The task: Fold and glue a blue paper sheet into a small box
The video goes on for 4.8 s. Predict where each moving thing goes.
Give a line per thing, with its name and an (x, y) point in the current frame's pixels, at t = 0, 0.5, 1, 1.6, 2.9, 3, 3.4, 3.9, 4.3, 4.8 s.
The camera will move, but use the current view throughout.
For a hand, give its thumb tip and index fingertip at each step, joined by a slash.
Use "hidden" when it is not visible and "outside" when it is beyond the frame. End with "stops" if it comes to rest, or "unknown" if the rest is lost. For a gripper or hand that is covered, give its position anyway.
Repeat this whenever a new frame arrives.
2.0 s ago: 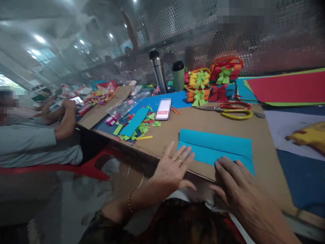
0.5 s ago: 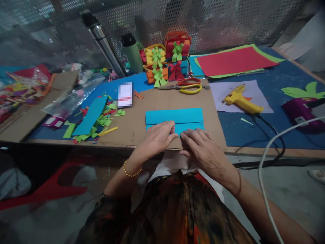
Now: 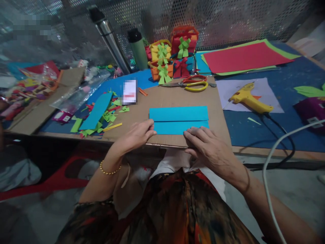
left hand: (153, 132)/(151, 134) (179, 152)/(182, 127) (181, 154)/(178, 125) (172, 134)/(170, 113) (169, 133)/(168, 116) (169, 134)/(168, 115) (169, 133)/(168, 115) (170, 134)/(169, 115) (172, 135)/(167, 116) (171, 136)/(171, 119)
right hand: (184, 150)/(182, 135) (187, 149)/(188, 136) (181, 124)/(182, 111) (178, 127)/(178, 113) (166, 125)/(166, 112) (169, 124)/(168, 112) (190, 111)/(195, 105) (187, 118)/(197, 101) (166, 144)/(168, 120) (185, 139)/(179, 135)

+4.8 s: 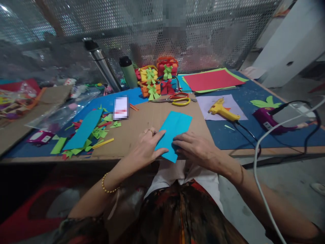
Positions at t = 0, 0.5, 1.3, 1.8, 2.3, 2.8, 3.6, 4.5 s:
blue paper sheet: (172, 135) (174, 135) (167, 134) (174, 134) (174, 127) (173, 121) (172, 123) (175, 124)
left hand: (165, 147)/(163, 131) (157, 133)/(162, 121) (148, 137)/(159, 127) (151, 142)/(156, 139) (155, 139)/(158, 138) (157, 117)/(154, 119) (156, 119)/(153, 106) (154, 121)/(149, 106)
right hand: (178, 149)/(172, 145) (175, 152)/(169, 143) (177, 151)/(166, 144) (196, 147)/(192, 144) (192, 132)/(191, 134) (190, 120)/(193, 109) (191, 122)/(194, 106) (191, 123)/(195, 107)

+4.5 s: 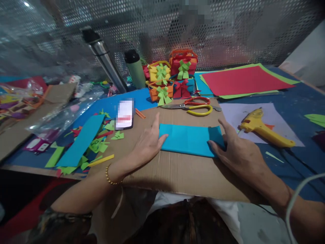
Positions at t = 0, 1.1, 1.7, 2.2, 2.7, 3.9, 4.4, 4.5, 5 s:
left hand: (163, 134)/(158, 113) (162, 131)/(160, 116) (163, 132)/(162, 129) (169, 137)/(182, 137) (177, 143)/(181, 132) (175, 141)/(189, 143) (186, 151)/(184, 142) (189, 150)/(182, 149) (173, 148)/(165, 148)
right hand: (212, 141)/(219, 120) (212, 140)/(219, 122) (209, 141)/(212, 137) (210, 141)/(214, 139) (209, 140)/(213, 138) (222, 166)/(223, 163) (195, 167)/(194, 157) (195, 166)/(194, 157) (198, 169)/(194, 156)

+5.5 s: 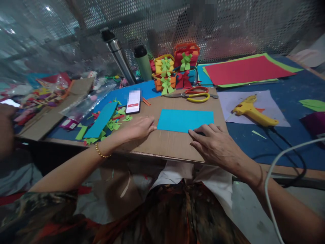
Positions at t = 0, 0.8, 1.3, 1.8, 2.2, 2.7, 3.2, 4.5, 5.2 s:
left hand: (155, 126)/(151, 127) (162, 155)/(162, 131) (192, 167)/(195, 133) (192, 167)/(194, 135) (192, 165)/(192, 134) (195, 132)/(183, 136) (185, 133)/(178, 131) (179, 135)/(186, 133) (181, 140)/(187, 133)
right hand: (191, 141)/(190, 134) (192, 139)/(188, 134) (193, 140)/(193, 140) (227, 153)/(228, 153) (196, 141)/(195, 138) (203, 137)/(208, 142) (204, 138)/(209, 143) (203, 139)/(200, 136) (217, 129)/(214, 129)

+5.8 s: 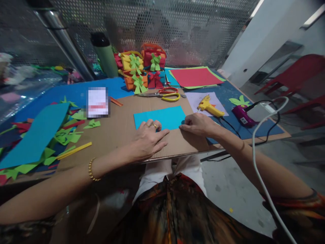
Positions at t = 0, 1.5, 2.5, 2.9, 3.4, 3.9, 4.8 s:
blue paper sheet: (160, 120) (162, 119) (171, 124) stops
left hand: (166, 141)/(167, 133) (163, 134)/(163, 127) (151, 132)/(150, 135) (149, 128)/(147, 133) (151, 129)/(147, 132) stops
right hand: (181, 126)/(187, 129) (182, 126)/(184, 128) (188, 133)/(188, 134) (188, 129)/(188, 133) stops

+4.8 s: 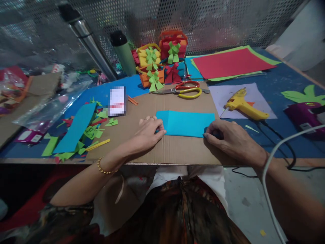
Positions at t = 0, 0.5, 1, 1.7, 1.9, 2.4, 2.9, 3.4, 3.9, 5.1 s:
left hand: (164, 130)/(159, 134) (163, 130)/(161, 131) (172, 134)/(172, 134) (173, 136)/(185, 130) (173, 137)/(189, 131) (174, 138)/(195, 133) (172, 138)/(198, 133) (172, 138)/(198, 132) (177, 139)/(193, 134) (176, 163)/(165, 134)
right hand: (206, 134)/(209, 138) (208, 134)/(208, 136) (207, 133)/(207, 134) (207, 133)/(208, 135) (211, 133)/(211, 136) (216, 133)/(208, 135) (232, 139)/(223, 138) (199, 151)/(202, 135) (192, 150)/(192, 134) (188, 153)/(185, 137)

